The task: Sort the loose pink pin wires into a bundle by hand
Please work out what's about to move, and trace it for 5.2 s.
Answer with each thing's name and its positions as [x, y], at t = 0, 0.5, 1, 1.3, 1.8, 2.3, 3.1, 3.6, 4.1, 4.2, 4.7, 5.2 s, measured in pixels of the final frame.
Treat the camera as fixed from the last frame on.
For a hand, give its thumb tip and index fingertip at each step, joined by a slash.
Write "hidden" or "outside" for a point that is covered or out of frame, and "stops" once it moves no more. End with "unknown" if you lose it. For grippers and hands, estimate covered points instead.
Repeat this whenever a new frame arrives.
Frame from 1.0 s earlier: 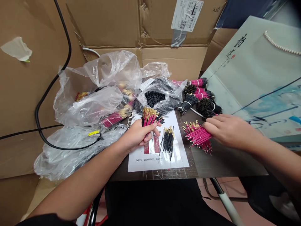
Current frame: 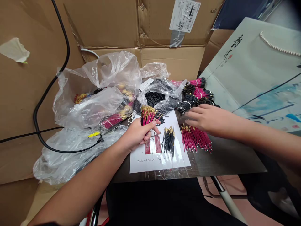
mixed pink and black pin wire bundle: [148, 116] [145, 115] [155, 121] [157, 124] [159, 125] [160, 128] [156, 124] [159, 126] [159, 127] [160, 128] [159, 126] [161, 128]
bunch of loose pink pin wires: [196, 137] [194, 129] [203, 127] stops
left hand: [159, 121]/[160, 124] [157, 119]/[158, 120] [165, 131]/[166, 136] [167, 134]/[160, 147] [168, 135]/[166, 143] [169, 138]/[173, 139] [164, 134]/[172, 135] [166, 137]/[161, 152] [166, 139]/[163, 153] [166, 140]/[163, 153] [165, 137]/[164, 151] [167, 139]/[167, 148]

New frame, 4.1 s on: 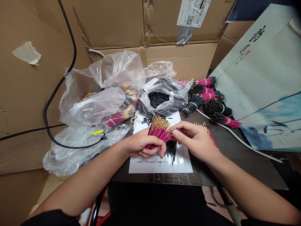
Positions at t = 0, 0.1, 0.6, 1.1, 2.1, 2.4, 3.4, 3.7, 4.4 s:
mixed pink and black pin wire bundle: [159, 129] [160, 130] [159, 128] [161, 130] [161, 133] [162, 134] [163, 134] [163, 135] [162, 132]
left hand: [165, 142]/[161, 156] [166, 143]/[162, 157] [165, 140]/[163, 154] [167, 142]/[167, 152] [168, 147]/[164, 161] [169, 147]/[163, 160] [169, 145]/[163, 161] [170, 146]/[162, 162] [169, 142]/[175, 145]
right hand: [172, 132]/[170, 133] [171, 132]/[170, 133] [173, 133]/[174, 136] [176, 130]/[177, 135] [170, 132]/[171, 138] [171, 132]/[173, 139] [174, 130]/[175, 135] [182, 125]/[183, 129] [182, 127]/[182, 130]

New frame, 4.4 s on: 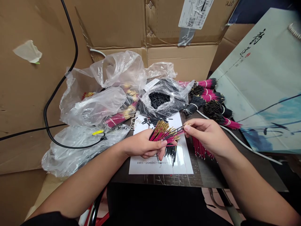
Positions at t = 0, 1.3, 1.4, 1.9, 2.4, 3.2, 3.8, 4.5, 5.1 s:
mixed pink and black pin wire bundle: [163, 133] [152, 118] [152, 118] [153, 120] [153, 119] [152, 119] [148, 114] stops
few stray pin wires: [177, 131] [180, 148] [180, 148] [178, 149] [172, 144] [223, 154] hidden hidden [220, 149]
left hand: [170, 142]/[176, 146] [159, 125]/[164, 128] [160, 126]/[165, 129] [161, 127]/[165, 129] [161, 126]/[165, 129] [160, 125]/[163, 128] [156, 119]/[161, 120] stops
right hand: [183, 128]/[183, 131] [178, 136]/[182, 141] [177, 135]/[182, 141] [178, 138]/[182, 142] [175, 137]/[177, 139] [220, 141]/[227, 147] [179, 137]/[169, 136] [176, 139]/[170, 143] [168, 166]/[161, 153]

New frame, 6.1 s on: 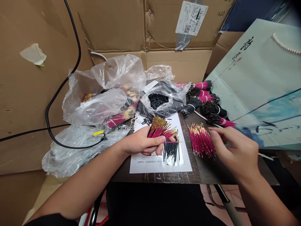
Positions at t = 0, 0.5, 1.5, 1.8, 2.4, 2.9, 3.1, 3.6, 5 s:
mixed pink and black pin wire bundle: [159, 129] [160, 130] [160, 129] [160, 129] [160, 130] [162, 132] [161, 132] [161, 135] [163, 138]
few stray pin wires: [214, 144] [208, 136] stops
single black pin wire: hidden hidden hidden hidden hidden [181, 128] [205, 121] hidden hidden
left hand: [168, 138]/[174, 143] [169, 140]/[162, 155] [168, 137]/[163, 153] [168, 137]/[163, 153] [170, 144]/[164, 154] [169, 141]/[165, 155] [167, 143]/[163, 157] [167, 147]/[162, 159] [169, 149]/[173, 154]
right hand: [212, 134]/[208, 131] [171, 134]/[170, 137] [174, 130]/[172, 133] [175, 130]/[176, 137] [171, 136]/[170, 136] [190, 123]/[191, 125] [206, 114]/[208, 117] [175, 132]/[172, 132] [180, 138]/[175, 141]

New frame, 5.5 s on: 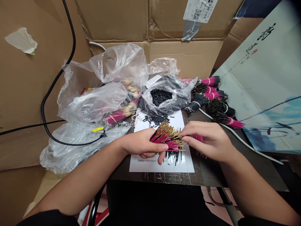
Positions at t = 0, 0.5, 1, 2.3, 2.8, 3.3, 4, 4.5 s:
mixed pink and black pin wire bundle: [166, 136] [165, 139] [163, 139] [166, 137] [165, 137] [163, 131] stops
left hand: [171, 148]/[175, 153] [169, 153]/[165, 164] [169, 153]/[165, 167] [171, 149]/[162, 162] [170, 150]/[159, 165] [170, 144]/[161, 159] [172, 145]/[164, 159] [173, 144]/[166, 155]
right hand: [184, 138]/[179, 139] [210, 116]/[210, 121] [178, 125]/[176, 126] [190, 124]/[189, 126] [178, 126]/[175, 124] [175, 138]/[169, 125] [172, 133]/[170, 135] [173, 135]/[171, 137]

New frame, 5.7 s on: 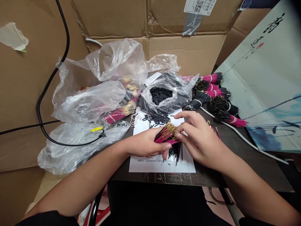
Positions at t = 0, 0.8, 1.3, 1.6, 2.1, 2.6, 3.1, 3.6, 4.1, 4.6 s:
left hand: [176, 146]/[171, 143] [170, 145]/[180, 135] [173, 147]/[171, 140] [174, 148]/[168, 137] [174, 147]/[175, 138] [167, 146]/[177, 147] [172, 146]/[164, 163] [173, 146]/[166, 155] [172, 145]/[176, 123] [174, 148]/[178, 128]
right hand: [179, 134]/[177, 136] [178, 131]/[174, 130] [173, 135]/[170, 135] [172, 135]/[168, 136] [185, 127]/[185, 130] [184, 127]/[186, 131] [173, 130]/[169, 125] [175, 133]/[170, 133] [176, 132]/[173, 136] [195, 118]/[193, 125]

